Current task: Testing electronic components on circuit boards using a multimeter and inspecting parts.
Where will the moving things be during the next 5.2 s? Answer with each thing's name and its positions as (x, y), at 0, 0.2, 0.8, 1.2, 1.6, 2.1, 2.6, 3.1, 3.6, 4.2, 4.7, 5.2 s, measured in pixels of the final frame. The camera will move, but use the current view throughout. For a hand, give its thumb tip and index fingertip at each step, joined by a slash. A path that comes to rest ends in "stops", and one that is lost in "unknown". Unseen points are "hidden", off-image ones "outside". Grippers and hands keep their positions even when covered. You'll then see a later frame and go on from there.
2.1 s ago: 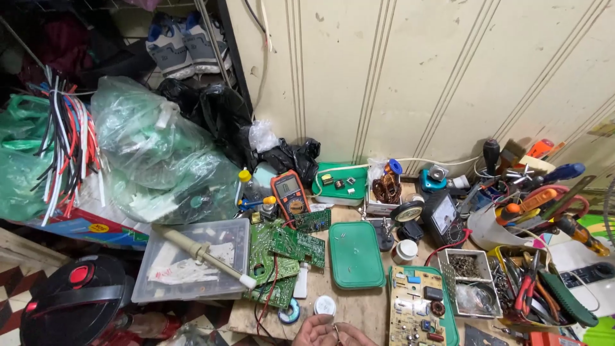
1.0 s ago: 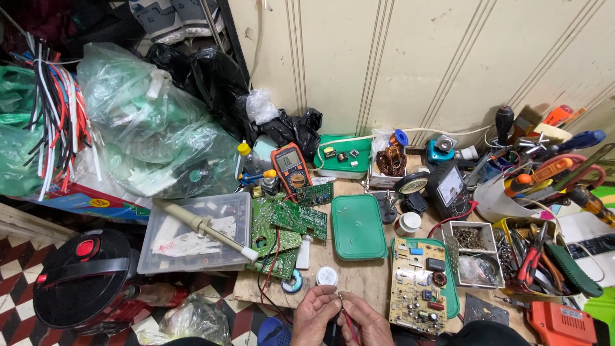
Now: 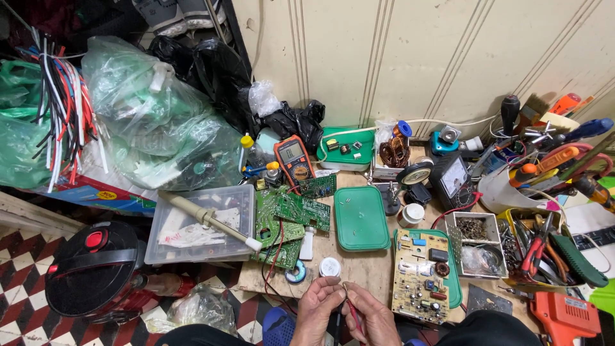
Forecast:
red multimeter probe: (355, 315) (354, 314) (356, 311) (356, 314) (367, 309) stops
tiny electronic component with wire leads: (344, 285) (344, 285) (346, 284) (347, 288) (350, 292) (348, 291) (355, 295) (352, 296) stops
left hand: (342, 295)/(338, 281) (342, 295)/(339, 282) (344, 294)/(341, 281) (342, 296)/(343, 283) (342, 291)/(342, 281) (347, 300)/(342, 283) (349, 294)/(344, 283) (339, 290)/(347, 290) (344, 296)/(347, 288) (345, 296)/(348, 293) stops
right hand: (355, 295)/(346, 284) (355, 295)/(347, 284) (357, 296)/(351, 283) (357, 297)/(346, 286) (364, 284)/(355, 279) (353, 287)/(350, 292) (358, 279)/(355, 287) (359, 278)/(355, 286) (358, 280)/(355, 289) stops

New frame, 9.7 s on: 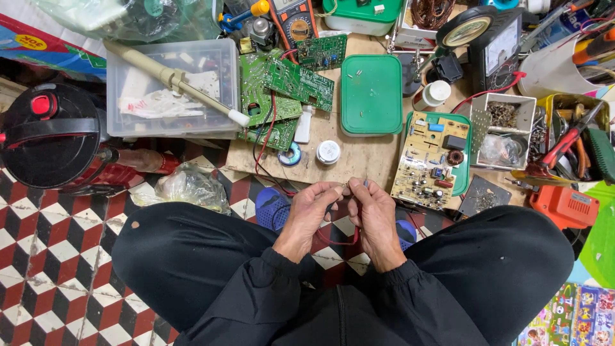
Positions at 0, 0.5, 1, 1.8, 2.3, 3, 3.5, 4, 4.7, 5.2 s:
red multimeter probe: (360, 204) (360, 204) (360, 204) (363, 203) (359, 196) (319, 161) (309, 154) (320, 160) (325, 166) (338, 179)
black multimeter probe: (329, 209) (329, 209) (328, 209) (327, 203) (326, 194) (299, 182) (304, 188) (311, 191) (317, 198) hidden
left hand: (341, 191)/(343, 188) (341, 190)/(343, 188) (339, 191)/(343, 189) (335, 187)/(341, 181) (330, 179)/(336, 175) (297, 166)/(301, 160) (306, 166)/(314, 163) (313, 167)/(321, 164) (314, 181)/(319, 178) (328, 191)/(331, 191)
right hand: (353, 178)/(349, 187) (354, 179)/(351, 187) (353, 180)/(350, 188) (378, 179)/(360, 167) (365, 173)/(354, 162) (326, 128)/(317, 136) (313, 136)/(308, 142) (321, 145)/(318, 137) (310, 34)/(309, 23) (306, 34)/(310, 31)

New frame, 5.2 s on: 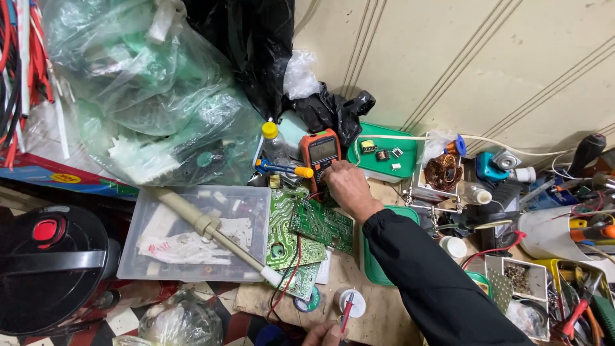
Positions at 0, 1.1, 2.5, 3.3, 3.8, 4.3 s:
red multimeter probe: (346, 315) (351, 296) outside outside stops
tiny electronic component with wire leads: hidden hidden outside (346, 332) stops
left hand: (336, 331)/(338, 330) (336, 314)/(345, 311) outside (337, 345)/(341, 337) stops
right hand: (328, 178)/(332, 176) (385, 256)/(367, 263) outside outside/(348, 333) stops

